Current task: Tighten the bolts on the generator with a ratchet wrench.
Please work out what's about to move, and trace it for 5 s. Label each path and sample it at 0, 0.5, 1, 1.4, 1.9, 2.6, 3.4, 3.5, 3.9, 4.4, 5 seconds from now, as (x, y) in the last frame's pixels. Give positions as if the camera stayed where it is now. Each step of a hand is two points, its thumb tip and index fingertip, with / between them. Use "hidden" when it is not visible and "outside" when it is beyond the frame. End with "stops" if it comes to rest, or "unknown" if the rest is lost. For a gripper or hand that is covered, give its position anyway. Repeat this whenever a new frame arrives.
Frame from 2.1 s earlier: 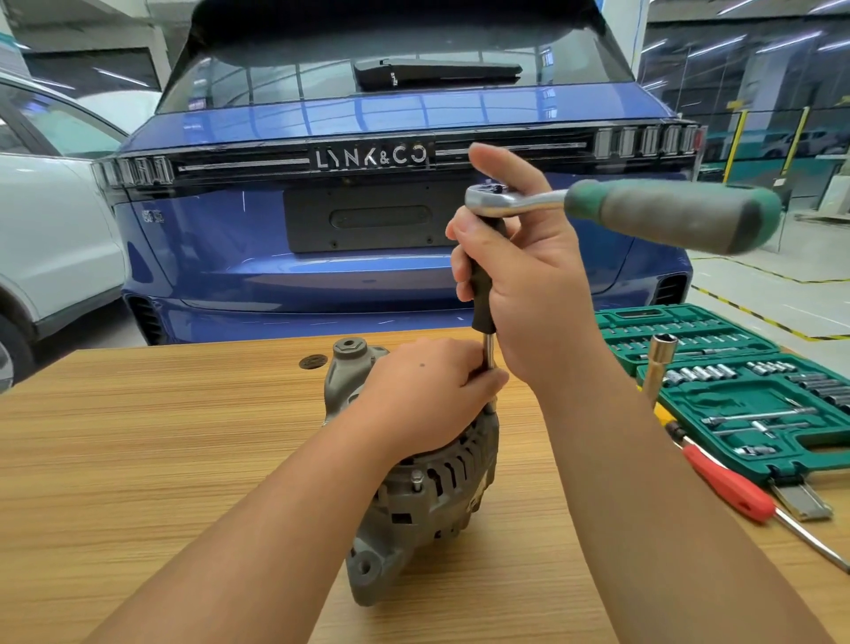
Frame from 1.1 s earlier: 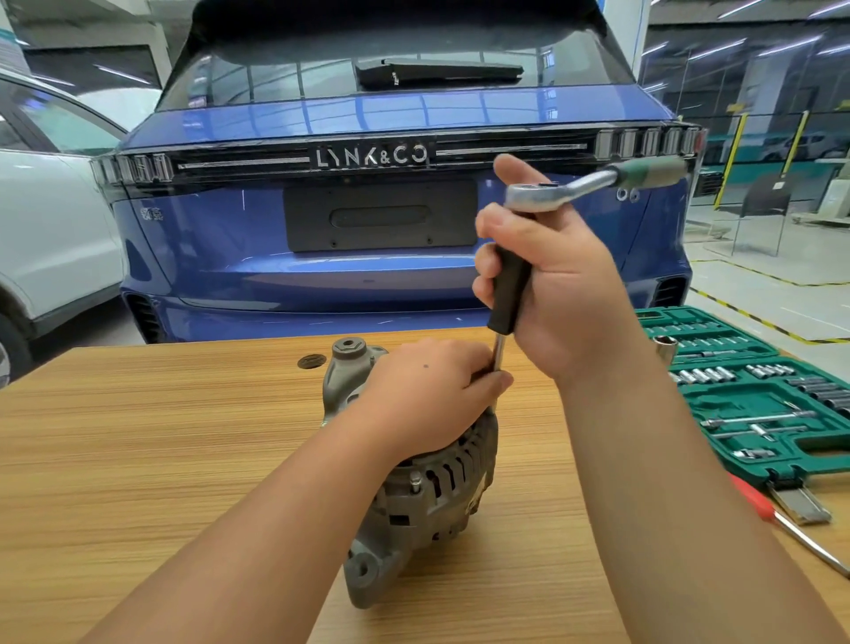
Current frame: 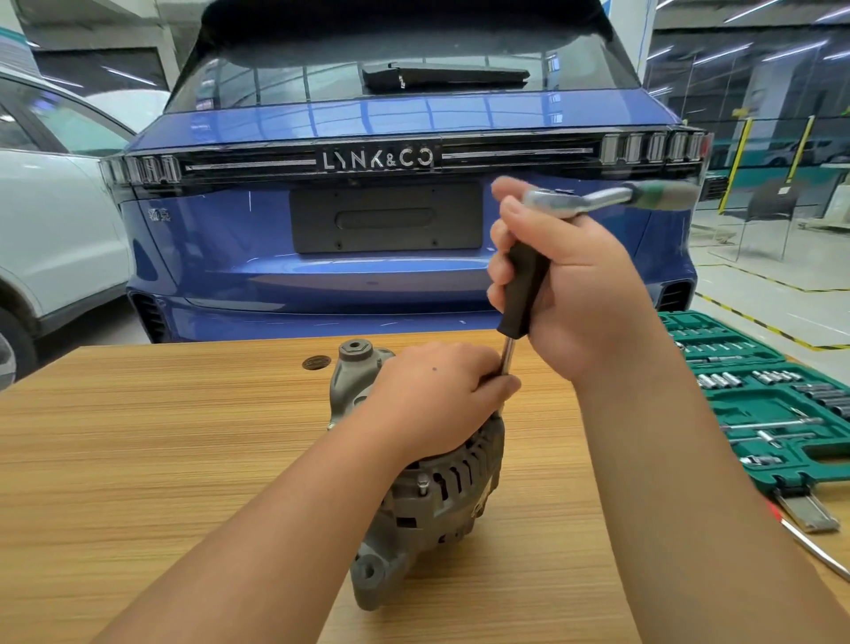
green-handled ratchet wrench with black extension: (568, 204) (537, 217) (508, 219) (549, 201) (512, 220) (553, 211) (544, 203) (554, 203) (498, 221) (478, 225) (503, 215)
right hand: (495, 206)/(493, 192) (523, 208)/(481, 169) (500, 186)/(478, 185) (480, 219)/(493, 165) (531, 219)/(472, 169) (482, 216)/(498, 153) (487, 204)/(494, 223) (488, 207)/(481, 195) (488, 233)/(484, 159) (482, 195)/(460, 201) (485, 230)/(489, 160)

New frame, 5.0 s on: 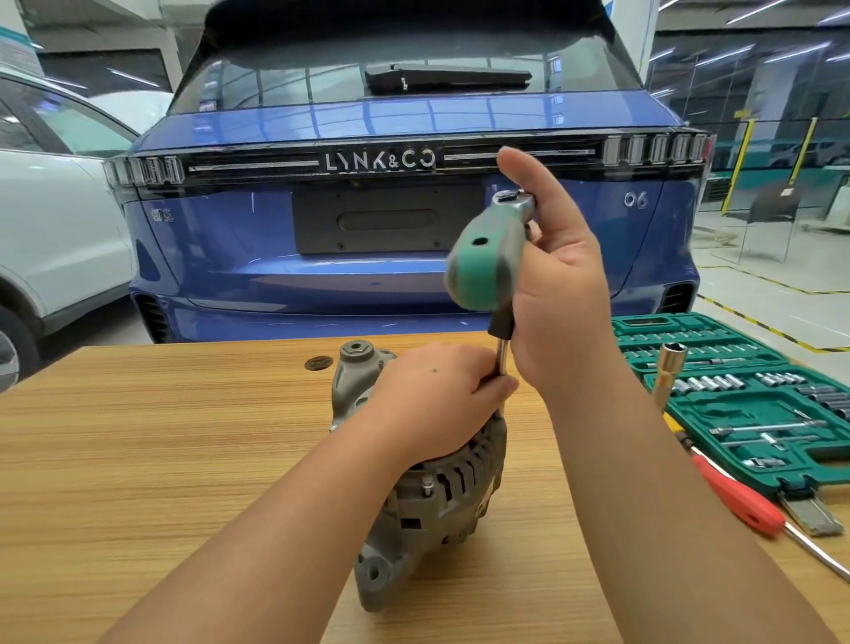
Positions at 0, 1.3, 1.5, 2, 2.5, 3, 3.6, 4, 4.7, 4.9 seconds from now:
green-handled ratchet wrench with black extension: (506, 216) (476, 229) (470, 219) (489, 217) (471, 217) (523, 215) (550, 205) (523, 213) (556, 205) (561, 206)
right hand: (489, 232)/(492, 162) (515, 206)/(464, 173) (481, 194)/(478, 199) (473, 231)/(477, 165) (483, 195)/(481, 191) (480, 223)/(495, 157) (500, 190)/(505, 219) (486, 217)/(494, 160) (502, 202)/(504, 211) (480, 220)/(495, 167)

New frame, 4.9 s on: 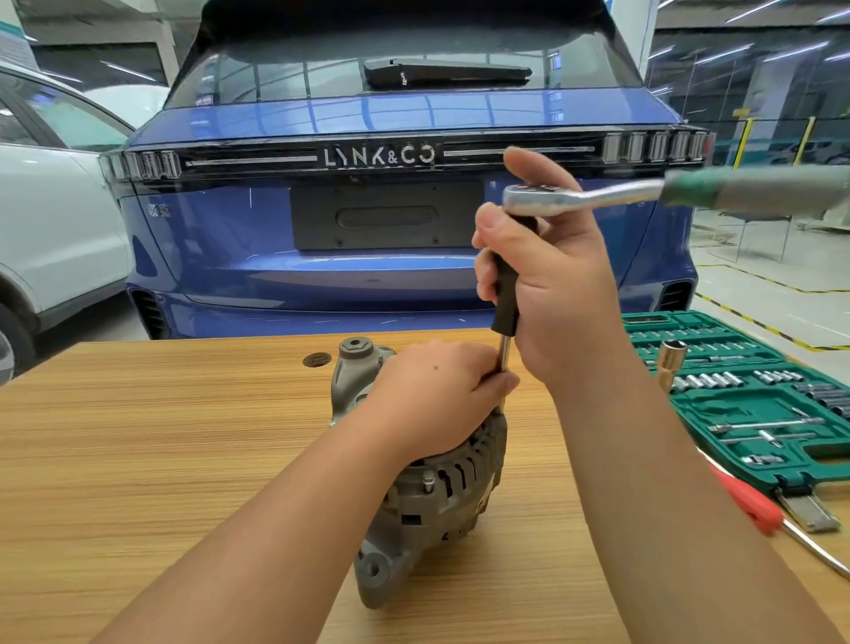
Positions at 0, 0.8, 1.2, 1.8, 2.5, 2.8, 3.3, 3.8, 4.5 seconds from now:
green-handled ratchet wrench with black extension: (564, 200) (559, 199) (558, 213) (558, 198) (543, 214) (537, 198) (547, 212) (535, 197) (536, 211)
right hand: (483, 215)/(498, 161) (505, 195)/(505, 204) (488, 217)/(498, 152) (505, 190)/(508, 214) (550, 177)/(484, 163) (485, 201)/(490, 219) (517, 220)/(491, 160) (501, 191)/(503, 216) (536, 194)/(492, 165)

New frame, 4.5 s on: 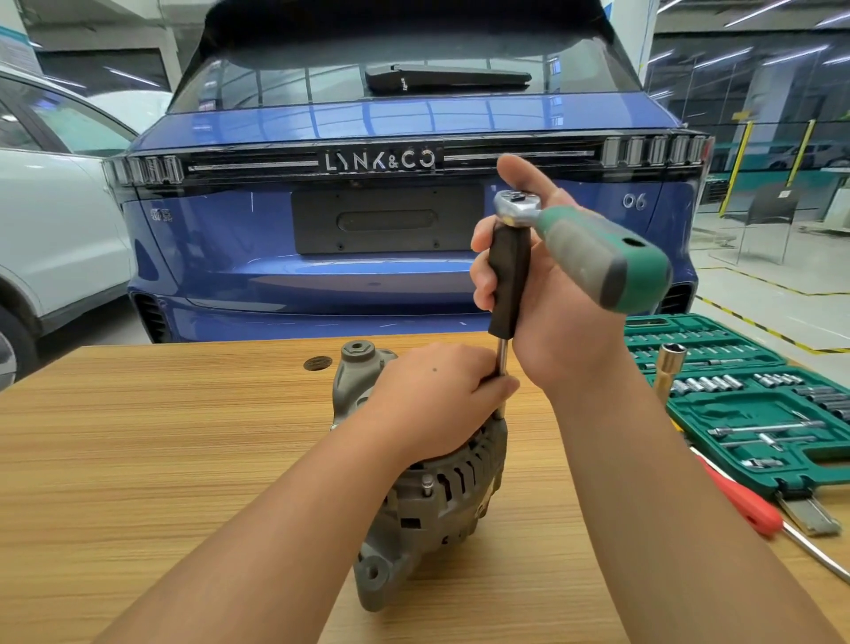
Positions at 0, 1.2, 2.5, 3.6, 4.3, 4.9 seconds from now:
green-handled ratchet wrench with black extension: (533, 216) (536, 218) (537, 204) (551, 203) (520, 217) (529, 217)
right hand: (532, 200)/(489, 171) (511, 191)/(483, 167) (496, 197)/(501, 224) (486, 212)/(489, 198) (523, 190)/(480, 195) (495, 220)/(482, 185)

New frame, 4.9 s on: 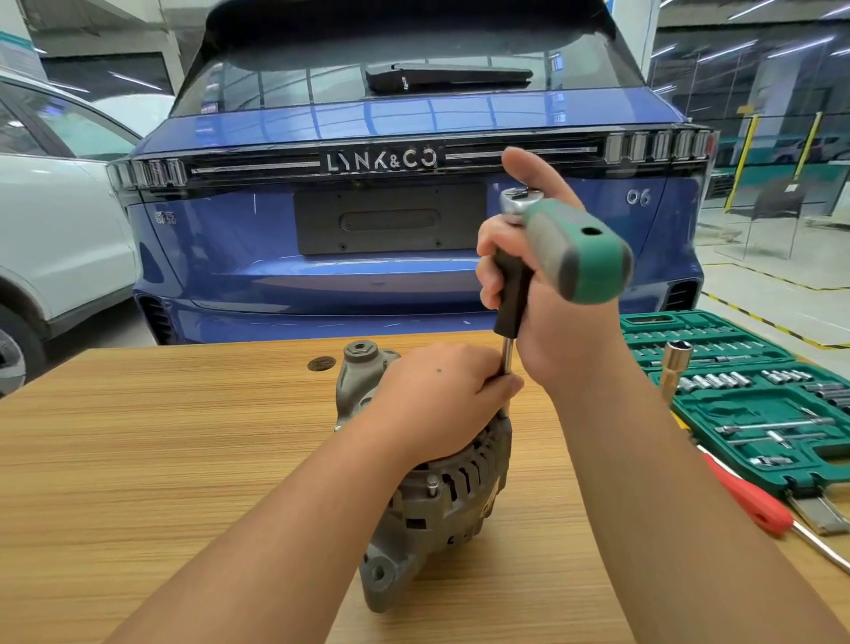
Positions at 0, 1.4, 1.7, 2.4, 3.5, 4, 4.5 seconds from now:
green-handled ratchet wrench with black extension: (531, 215) (536, 218) (540, 201) (519, 216) (572, 215) (578, 218) (623, 187)
left hand: (514, 372)/(488, 397) (514, 371)/(488, 398) (522, 375)/(492, 402) (514, 373)/(489, 397) (528, 367)/(521, 374) (511, 356)/(513, 362) (514, 387)/(522, 381)
right hand: (497, 218)/(483, 184) (533, 193)/(480, 176) (497, 195)/(504, 225) (534, 211)/(484, 166) (496, 202)/(498, 187) (500, 198)/(505, 180) (526, 163)/(534, 155)

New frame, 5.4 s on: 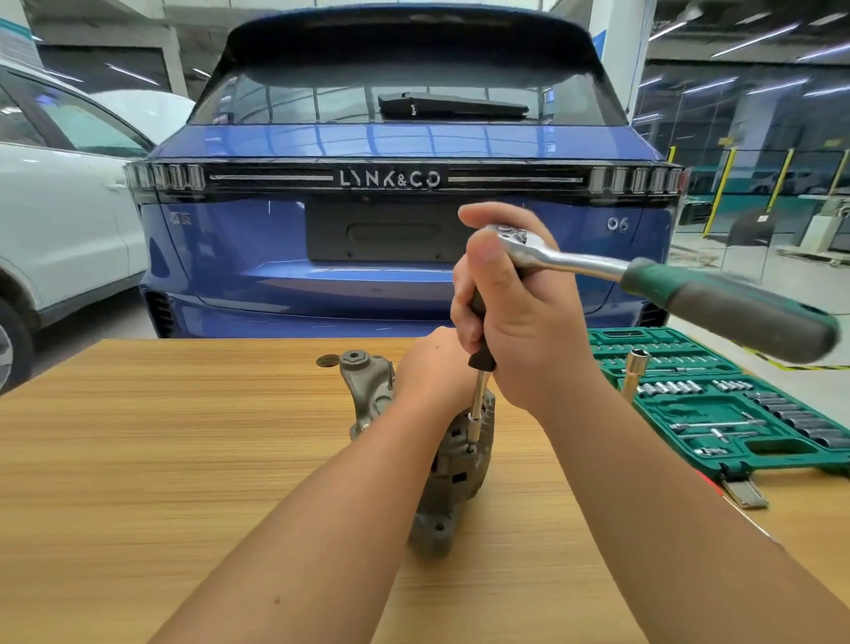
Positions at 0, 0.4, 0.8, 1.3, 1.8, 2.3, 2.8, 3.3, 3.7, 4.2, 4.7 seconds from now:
green-handled ratchet wrench with black extension: (551, 259) (515, 241) (513, 237) (498, 241) (472, 240) (495, 245) (495, 238) (471, 243) (497, 243) (473, 242) (486, 243)
gray metal generator: (433, 449) (433, 449) (427, 454) (425, 460) stops
left hand: (449, 356)/(454, 370) (455, 346)/(458, 360) (466, 406)/(499, 407) (499, 392)/(511, 422) (501, 393)/(506, 418) (502, 394)/(509, 421) (499, 393)/(504, 416) (499, 394)/(503, 422) stops
right hand: (471, 215)/(462, 216) (517, 214)/(469, 234) (518, 225)/(475, 253) (492, 221)/(467, 228) (458, 235)/(445, 235) (423, 228)/(482, 257) (483, 204)/(486, 208) (429, 223)/(435, 256) (469, 223)/(455, 228) (444, 244)/(441, 230) (440, 223)/(474, 253)

